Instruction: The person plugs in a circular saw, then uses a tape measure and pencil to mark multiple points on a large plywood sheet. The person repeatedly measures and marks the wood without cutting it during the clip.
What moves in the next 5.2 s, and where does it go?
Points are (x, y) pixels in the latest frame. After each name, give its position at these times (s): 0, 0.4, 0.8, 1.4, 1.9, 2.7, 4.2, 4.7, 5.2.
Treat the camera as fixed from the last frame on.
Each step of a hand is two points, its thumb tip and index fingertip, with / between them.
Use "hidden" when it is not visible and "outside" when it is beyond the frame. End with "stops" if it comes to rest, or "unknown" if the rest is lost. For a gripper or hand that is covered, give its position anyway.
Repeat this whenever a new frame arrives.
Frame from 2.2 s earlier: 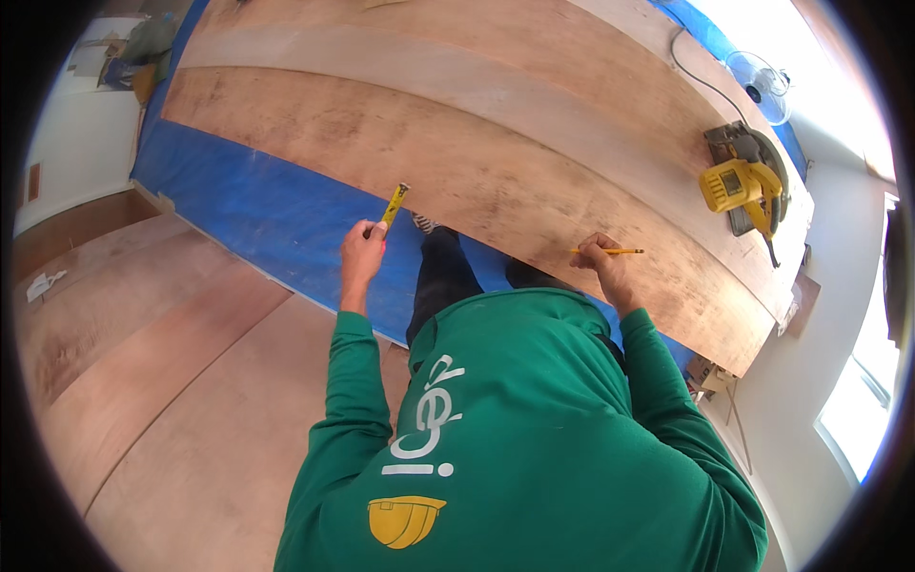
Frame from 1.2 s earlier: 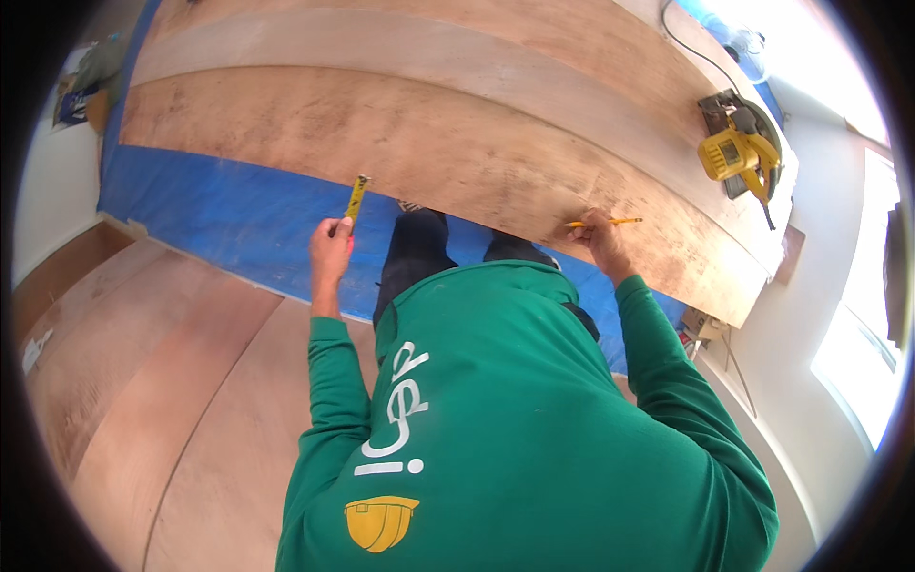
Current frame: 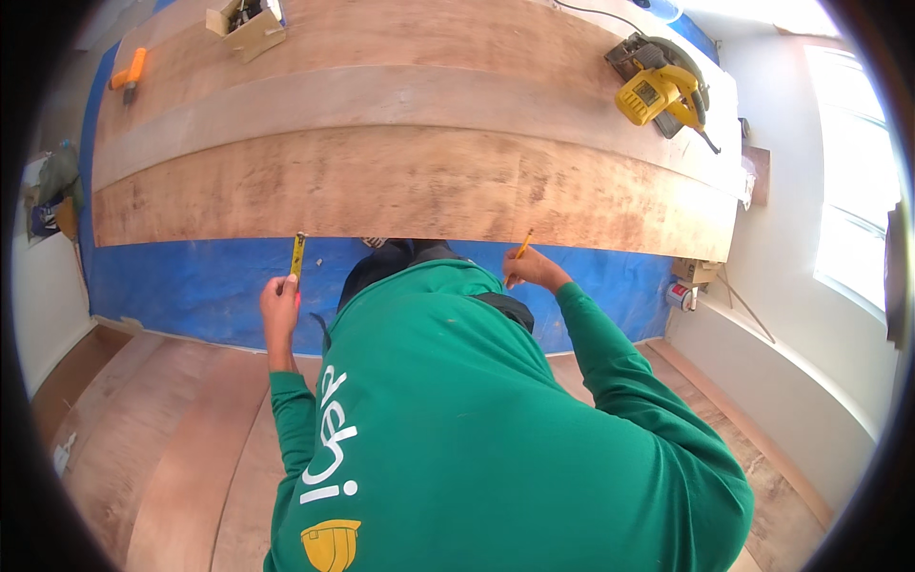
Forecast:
red tape measure with yellow blade: (287, 290) (292, 296) (276, 273) (260, 238) (264, 240) (272, 246) stops
yellow pencil: (520, 252) (496, 238) (476, 210) (413, 195) (301, 159) (265, 188) (260, 191) (271, 163) (267, 179)
left hand: (292, 274)/(294, 283) (294, 281)/(294, 288) (278, 258)/(280, 265) (261, 225)/(266, 231) (264, 227)/(268, 235) (269, 227)/(271, 238) (262, 226)/(264, 237) stops
right hand: (503, 269)/(507, 275) (486, 258)/(495, 262) (456, 222)/(459, 229) (395, 212)/(400, 218) (285, 175)/(288, 174) (249, 194)/(250, 189) (247, 193)/(250, 189) (250, 174)/(250, 160) (253, 194)/(258, 186)

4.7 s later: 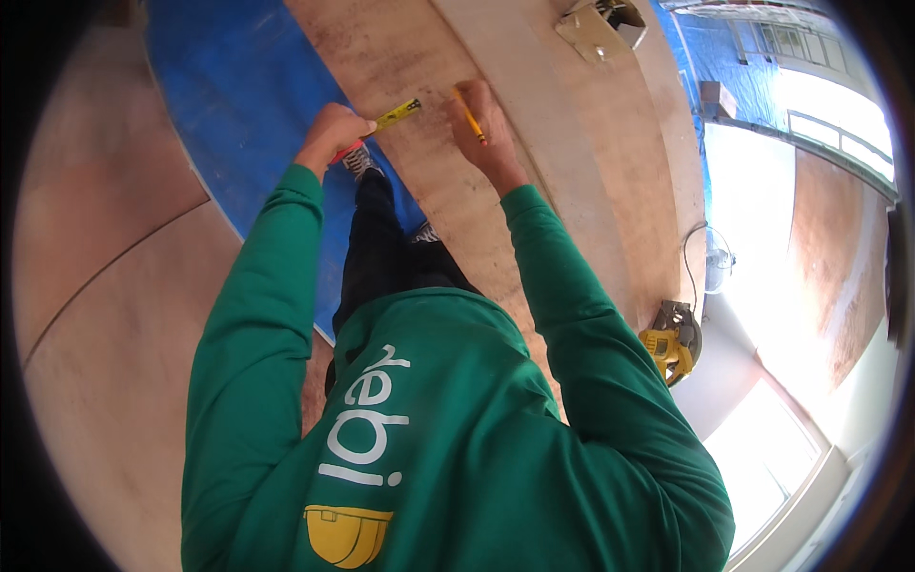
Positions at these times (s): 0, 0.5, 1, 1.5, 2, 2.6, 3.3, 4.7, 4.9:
red tape measure with yellow blade: (350, 144) (348, 145) (347, 148) (344, 149) (343, 147) (296, 165) (217, 2) outside outside
yellow pencil: (470, 117) (448, 118) (445, 119) (441, 117) (442, 120) (472, 140) (443, 145) outside outside
left hand: (369, 125)/(355, 132) (370, 125)/(357, 134) (369, 124)/(356, 134) (367, 126)/(356, 135) (367, 125)/(357, 134) (315, 139)/(311, 150) outside/(223, 1) outside outside
right hand: (449, 99)/(457, 85) (425, 112)/(430, 108) (426, 114)/(429, 111) (422, 110)/(426, 106) (421, 113)/(424, 106) (460, 114)/(465, 106) (445, 121)/(457, 113) outside outside

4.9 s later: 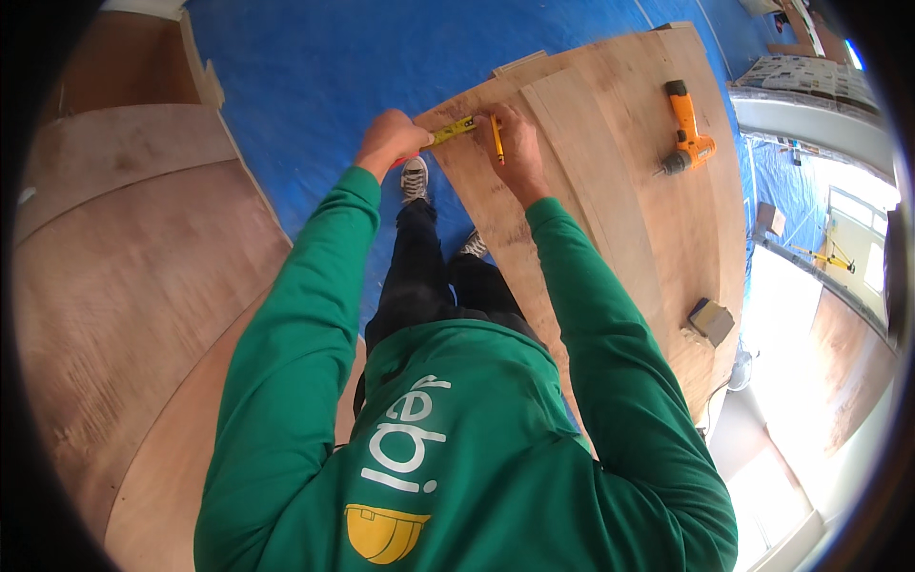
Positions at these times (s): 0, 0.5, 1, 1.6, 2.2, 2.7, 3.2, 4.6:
red tape measure with yellow blade: (409, 149) (415, 150) (412, 152) (405, 151) (403, 153) (404, 154) (403, 156) (398, 184)
yellow pencil: (496, 137) (492, 138) (496, 134) (495, 130) (493, 129) (511, 133) (504, 131) (574, 195)
left hand: (426, 139)/(410, 145) (427, 144)/(415, 148) (430, 140)/(413, 139) (426, 135)/(411, 137) (426, 136)/(415, 139) (426, 139)/(412, 142) (425, 140)/(413, 140) (425, 160)/(416, 175)
right hand: (482, 122)/(485, 110) (476, 117)/(481, 116) (476, 115)/(481, 113) (475, 112)/(478, 109) (473, 111)/(479, 109) (484, 120)/(486, 118) (481, 125)/(481, 122) (546, 180)/(552, 177)

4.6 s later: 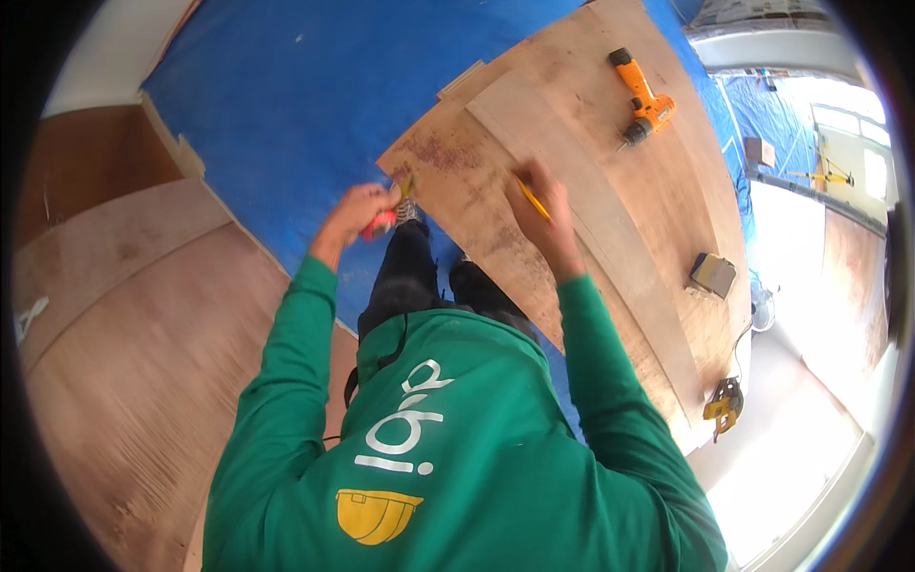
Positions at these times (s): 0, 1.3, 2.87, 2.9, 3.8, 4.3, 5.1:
red tape measure with yellow blade: (379, 222) hidden (644, 209) stops
yellow pencil: (532, 199) (510, 446) (665, 216) stops
orange cordless drill: (645, 103) (645, 103) (608, 88) (610, 92) (534, 483) (442, 463) (505, 481)
left hand: (398, 193)/(395, 208) (622, 200)/(645, 185) (595, 95)/(606, 84) (594, 103)/(601, 93) (595, 371)/(632, 342) (659, 367)/(693, 344) (645, 385)/(674, 370)
right hand: (510, 186)/(515, 181) (485, 424)/(474, 424) (546, 330)/(526, 330) (550, 330)/(531, 328) (527, 469)/(532, 458) (435, 441)/(432, 439) (492, 465)/(489, 462)

